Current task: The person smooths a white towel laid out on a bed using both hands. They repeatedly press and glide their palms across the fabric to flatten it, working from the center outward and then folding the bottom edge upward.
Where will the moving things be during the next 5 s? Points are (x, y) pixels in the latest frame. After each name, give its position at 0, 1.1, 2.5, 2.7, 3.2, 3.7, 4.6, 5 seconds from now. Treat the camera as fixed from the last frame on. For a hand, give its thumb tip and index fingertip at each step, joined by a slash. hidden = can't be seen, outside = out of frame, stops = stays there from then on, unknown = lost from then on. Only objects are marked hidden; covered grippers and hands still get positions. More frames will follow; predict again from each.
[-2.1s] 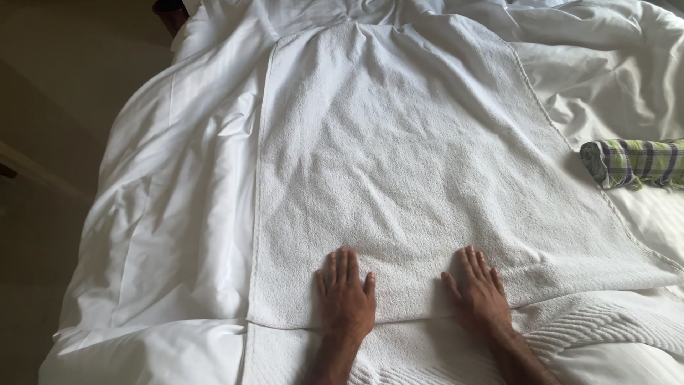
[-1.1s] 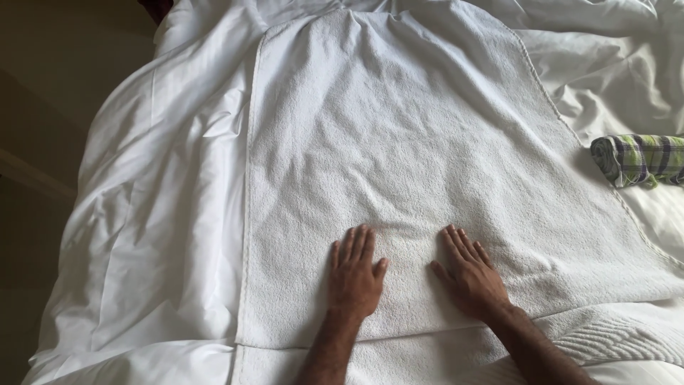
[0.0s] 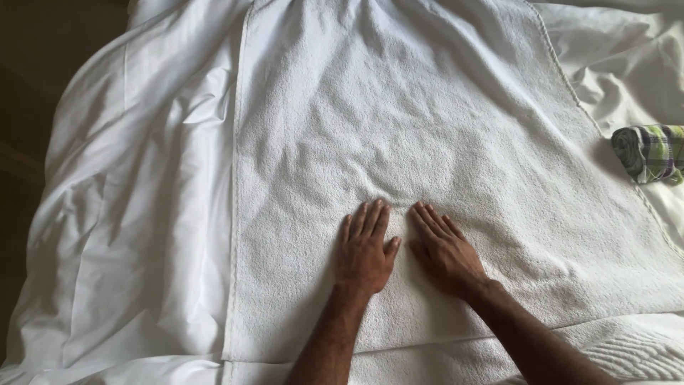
left hand: (399, 238)/(384, 204) (346, 228)/(319, 200) (359, 204)/(337, 175) (349, 206)/(321, 180) (334, 225)/(303, 201) (355, 237)/(325, 211) (377, 180)/(367, 149) (357, 162)/(340, 133)
right hand: (413, 241)/(417, 208) (443, 234)/(468, 202) (409, 211)/(428, 175) (413, 211)/(435, 177) (425, 230)/(451, 197) (427, 233)/(436, 211) (379, 176)/(377, 149) (371, 163)/(378, 134)

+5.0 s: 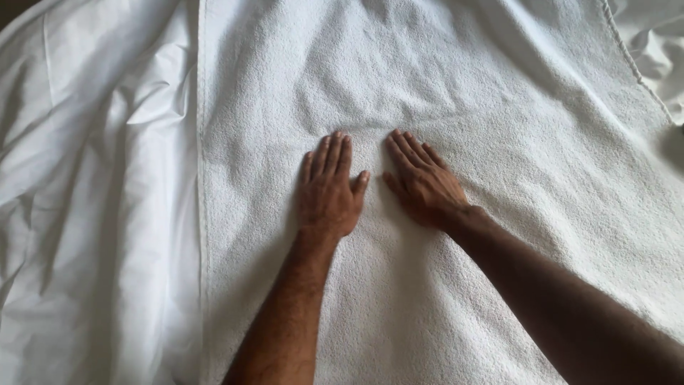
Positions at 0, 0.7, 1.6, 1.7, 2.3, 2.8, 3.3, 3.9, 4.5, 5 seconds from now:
left hand: (369, 173)/(347, 136) (285, 182)/(253, 152) (269, 248)/(229, 225) (269, 256)/(227, 234) (271, 289)/(225, 269) (278, 303)/(229, 283) (280, 307)/(231, 289) (280, 314)/(233, 296) (275, 330)/(226, 332) (237, 334)/(218, 325)
right hand: (386, 173)/(394, 135) (408, 173)/(432, 134) (431, 238)/(453, 194) (433, 247)/(455, 203) (448, 292)/(470, 244) (461, 319)/(484, 269) (459, 330)/(485, 279) (461, 344)/(486, 292) outside/(475, 330) outside/(441, 353)

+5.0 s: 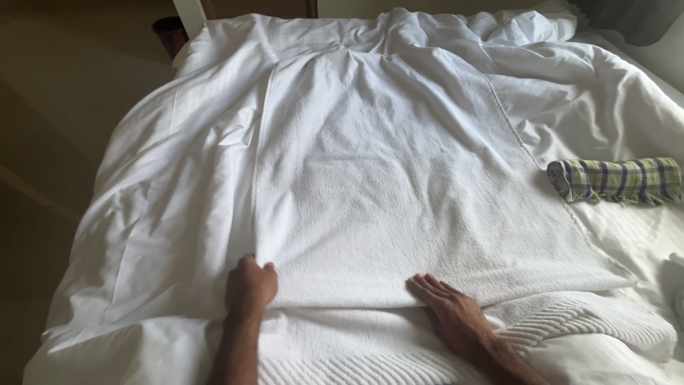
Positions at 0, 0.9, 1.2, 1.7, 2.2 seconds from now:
white towel: (395, 192) (329, 204) (331, 207) (310, 202) (319, 206)
left hand: (270, 266)/(254, 265) (121, 260)/(94, 258) (209, 246)/(194, 221) (379, 316)/(387, 307) (397, 319)/(398, 297)
right hand: (421, 306)/(406, 280) (366, 320)/(358, 301) (429, 309)/(417, 295) (479, 351)/(473, 340) (488, 274)/(498, 274)

